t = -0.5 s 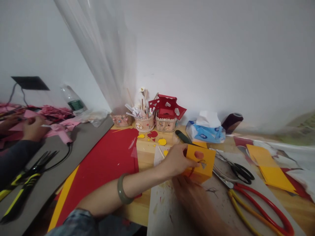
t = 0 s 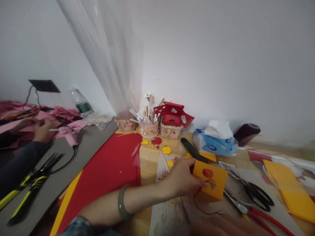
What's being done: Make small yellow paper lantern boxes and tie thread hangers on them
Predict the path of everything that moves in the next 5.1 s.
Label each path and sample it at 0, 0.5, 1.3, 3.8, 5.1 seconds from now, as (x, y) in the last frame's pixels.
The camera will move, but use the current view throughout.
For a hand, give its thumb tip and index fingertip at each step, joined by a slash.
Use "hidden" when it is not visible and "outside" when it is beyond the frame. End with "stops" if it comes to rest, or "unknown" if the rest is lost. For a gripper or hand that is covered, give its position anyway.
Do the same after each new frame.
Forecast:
yellow paper lantern box: (210, 181) (213, 178) (213, 177) (216, 178) (216, 178)
dark red thread: (198, 206) (203, 203) hidden (214, 207) (213, 206)
dark green utility knife: (190, 149) (190, 149) (190, 144) (197, 146) (197, 146)

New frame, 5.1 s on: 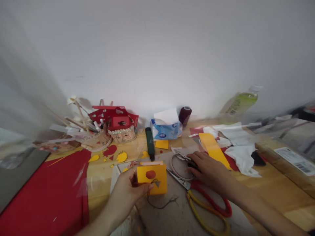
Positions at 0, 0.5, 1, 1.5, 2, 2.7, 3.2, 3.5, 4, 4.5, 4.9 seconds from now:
yellow paper lantern box: (152, 178) (152, 177) (151, 175) (150, 174) (152, 175) (156, 171) stops
dark red thread: (154, 206) (152, 208) (150, 211) (149, 212) (149, 215) (151, 207) (160, 195) (160, 200) (157, 208) (155, 216) (158, 212)
left hand: (154, 184)/(152, 175) (154, 185)/(152, 172) (154, 185)/(152, 171) (157, 186)/(152, 171) (154, 188)/(149, 165) (145, 195)/(148, 173) (159, 215)/(158, 201) (158, 213)/(153, 208) outside/(163, 189) (153, 215)/(151, 213) (156, 216)/(153, 214)
right hand: (191, 166)/(187, 160) (195, 166)/(189, 159) (162, 181)/(153, 174) (157, 179)/(156, 181) (160, 180)/(160, 186) (154, 191)/(164, 191) (164, 190)/(172, 192) (159, 197)/(175, 200) (154, 209)/(166, 212) (151, 218)/(164, 223) (156, 214)/(165, 215)

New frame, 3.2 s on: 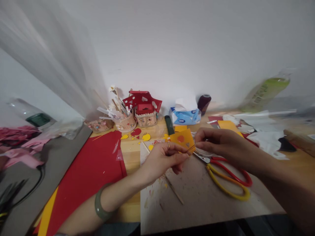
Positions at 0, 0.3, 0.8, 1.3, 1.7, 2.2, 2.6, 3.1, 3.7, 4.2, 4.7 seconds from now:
dark red thread: (190, 149) (191, 151) (189, 157) (188, 159) (190, 158) (192, 163) (194, 170) (197, 168) (191, 137) (174, 122) (175, 128)
left hand: (192, 156)/(188, 154) (191, 156)/(184, 158) (196, 168)/(191, 148) (188, 154)/(186, 157) (190, 157)/(186, 159) (203, 167)/(191, 168) (200, 170)/(193, 174) (201, 173)/(196, 175) (198, 134)/(189, 140) (182, 108)/(175, 113) (182, 110)/(177, 115)
right hand: (194, 143)/(200, 149) (192, 146)/(202, 153) (188, 154)/(195, 161) (186, 159)/(194, 166) (189, 159)/(194, 164) (189, 161)/(196, 168) (192, 170)/(203, 177) (193, 170)/(203, 176) (191, 134)/(198, 140) (180, 103)/(178, 108) (178, 112)/(177, 115)

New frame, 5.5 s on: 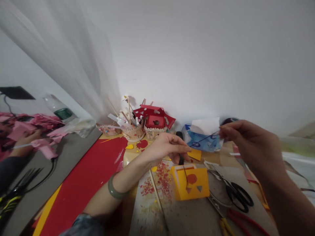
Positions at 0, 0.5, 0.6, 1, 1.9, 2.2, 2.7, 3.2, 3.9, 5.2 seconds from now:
dark red thread: (190, 148) (200, 139) (200, 140) (200, 142) (199, 138) (192, 144) (195, 143) (192, 147) (191, 147) (185, 143)
left hand: (193, 149)/(189, 152) (189, 152)/(186, 154) (189, 152)/(185, 154) (187, 151)/(184, 152) (178, 145)/(180, 133) (196, 150)/(196, 140) (193, 148)/(190, 149) (196, 149)/(191, 151) (195, 149)/(191, 149) (182, 144)/(183, 142)
right hand: (220, 127)/(220, 132) (239, 120)/(238, 123) (242, 119)/(241, 122) (246, 118)/(245, 120) (221, 128)/(222, 131) (194, 142)/(196, 147) (200, 139)/(197, 136) (193, 145)/(194, 150) (194, 146)/(191, 142) (190, 149)/(187, 151)

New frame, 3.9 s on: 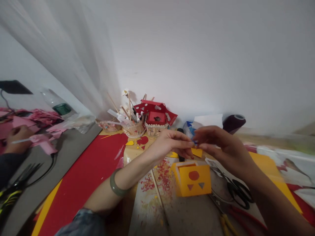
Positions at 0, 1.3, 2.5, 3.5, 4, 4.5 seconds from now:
dark red thread: (194, 144) (188, 140) (193, 139) (197, 137) (197, 138) (194, 136)
left hand: (199, 145)/(194, 146) (185, 140)/(186, 138) (193, 139)/(191, 138) (198, 137)/(196, 137) (197, 142)/(193, 136) (191, 142)/(191, 137)
right hand: (197, 143)/(194, 138) (194, 145)/(190, 148) (194, 142)/(193, 147) (200, 140)/(195, 140) stops

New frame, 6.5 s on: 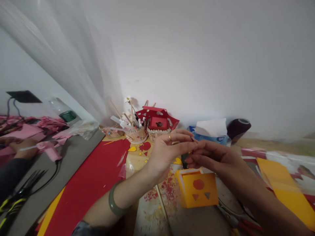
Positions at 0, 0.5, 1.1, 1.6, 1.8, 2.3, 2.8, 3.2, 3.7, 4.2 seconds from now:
dark red thread: (194, 146) (193, 148) (190, 146) (194, 147) (193, 149) (194, 152) (182, 135) (183, 134) (193, 151) (194, 151)
left hand: (197, 144)/(195, 142) (195, 142)/(193, 140) (194, 151)/(194, 149) (197, 154)/(198, 150) (194, 153)/(193, 152) (193, 153)/(192, 157) (175, 135)/(175, 137) (177, 134)/(177, 135) (193, 152)/(193, 153) (196, 152)/(194, 156)
right hand: (189, 153)/(187, 150) (190, 154)/(192, 153) (194, 150)/(189, 146) (200, 148)/(195, 148) (199, 149)/(196, 150) (200, 154)/(197, 156) (210, 141)/(207, 140) (210, 141)/(208, 140) (201, 151)/(193, 150) (199, 150)/(198, 155)

